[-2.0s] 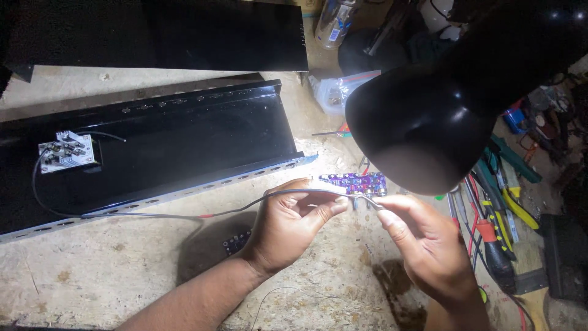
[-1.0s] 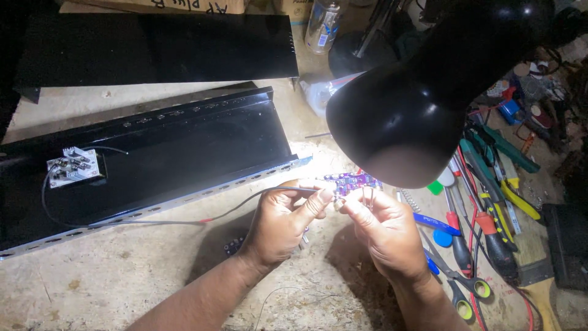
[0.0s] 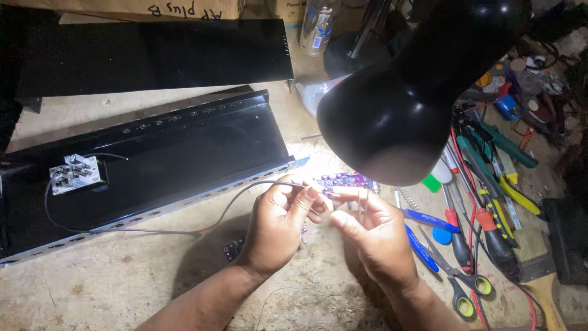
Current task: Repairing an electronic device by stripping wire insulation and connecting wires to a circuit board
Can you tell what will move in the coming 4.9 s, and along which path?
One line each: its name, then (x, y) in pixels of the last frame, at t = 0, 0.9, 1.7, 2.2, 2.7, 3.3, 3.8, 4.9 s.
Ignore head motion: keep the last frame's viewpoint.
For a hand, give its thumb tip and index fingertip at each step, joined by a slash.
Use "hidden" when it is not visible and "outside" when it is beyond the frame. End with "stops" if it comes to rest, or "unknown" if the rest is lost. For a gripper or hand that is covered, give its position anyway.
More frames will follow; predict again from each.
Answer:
long black cable with red tape band: (206, 231) (203, 233) (192, 266) (192, 265) (189, 265) (192, 260) (189, 265) (201, 226)
left hand: (314, 189)/(317, 191) (332, 207)/(328, 188) (327, 202)/(328, 199) (320, 201)/(315, 197) (320, 201)/(317, 199) (327, 207)/(329, 207) (330, 206)/(328, 210) (339, 215)/(330, 202)
right hand: (332, 217)/(337, 196) (340, 206)/(337, 199) (337, 205)/(340, 194) (334, 208)/(338, 198) (331, 207)/(335, 198) (338, 206)/(343, 196) stops

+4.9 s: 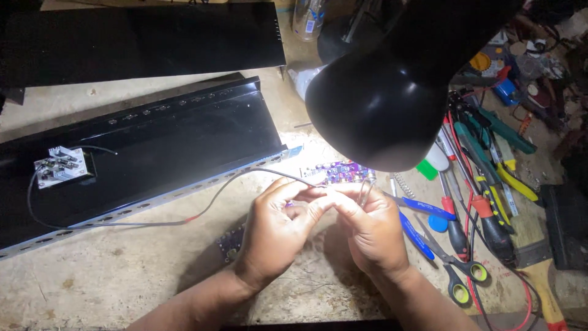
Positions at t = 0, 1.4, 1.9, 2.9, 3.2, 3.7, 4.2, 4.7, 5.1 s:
left hand: (333, 205)/(323, 192) (322, 195)/(328, 198) (322, 195)/(328, 203) (327, 198)/(329, 194) (333, 207)/(322, 193) (334, 210)/(323, 189) (336, 208)/(326, 189) (327, 204)/(325, 194) (327, 204)/(325, 197)
right hand: (332, 199)/(330, 191) (341, 199)/(337, 189) (342, 199)/(336, 187) (344, 202)/(340, 192) (345, 200)/(340, 193) (345, 200)/(338, 197) (349, 204)/(345, 194) stops

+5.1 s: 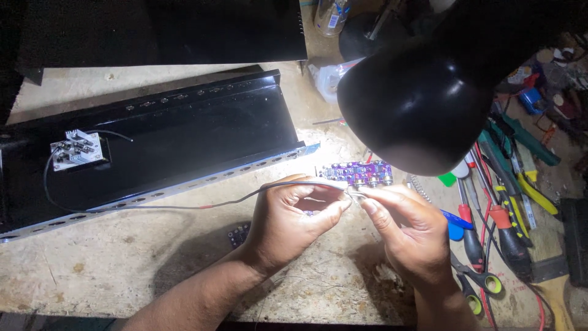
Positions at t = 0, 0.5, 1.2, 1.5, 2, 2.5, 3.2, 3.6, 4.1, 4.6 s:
long black cable with red tape band: (206, 207) (205, 209) (206, 209) (205, 213) (212, 219) (211, 216) (215, 211) (211, 219) (211, 217) (213, 225)
left hand: (347, 203)/(345, 196) (343, 206)/(343, 199) (343, 211)/(345, 203) (353, 208)/(344, 205) (358, 212)/(355, 198) (341, 196)/(339, 193) (352, 204)/(349, 197) (346, 194)/(345, 196) (360, 221)/(322, 227) (350, 202)/(348, 196)
right hand: (365, 203)/(363, 192) (366, 208)/(365, 198) (371, 210)/(368, 200) (349, 212)/(351, 197) (353, 209)/(355, 198) (350, 205)/(353, 187) (360, 194)/(358, 195) (353, 199)/(354, 199) (362, 195)/(362, 190) (360, 207)/(360, 206)

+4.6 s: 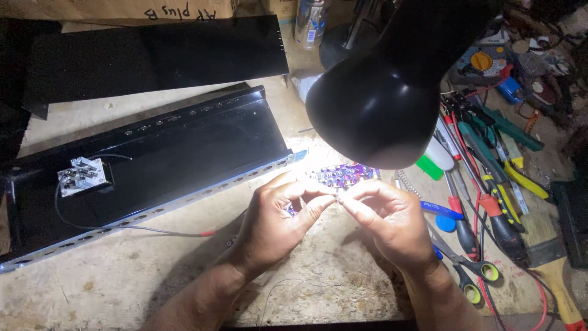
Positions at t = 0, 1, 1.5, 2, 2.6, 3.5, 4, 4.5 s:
long black cable with red tape band: (208, 234) (207, 222) (207, 222) (206, 222) (206, 221) (208, 209) stops
left hand: (332, 201)/(331, 196) (325, 201)/(328, 194) (318, 211)/(326, 199) (304, 210)/(315, 209) (319, 214)/(304, 192) (321, 188)/(320, 196) (323, 193)/(323, 198) (326, 190)/(324, 190)
right hand: (346, 206)/(346, 205) (337, 205)/(339, 205) (335, 209)/(335, 208) (330, 211)/(331, 209) (333, 212)/(334, 211) (341, 198)/(338, 200) (333, 202)/(334, 201) (334, 193)/(332, 186)

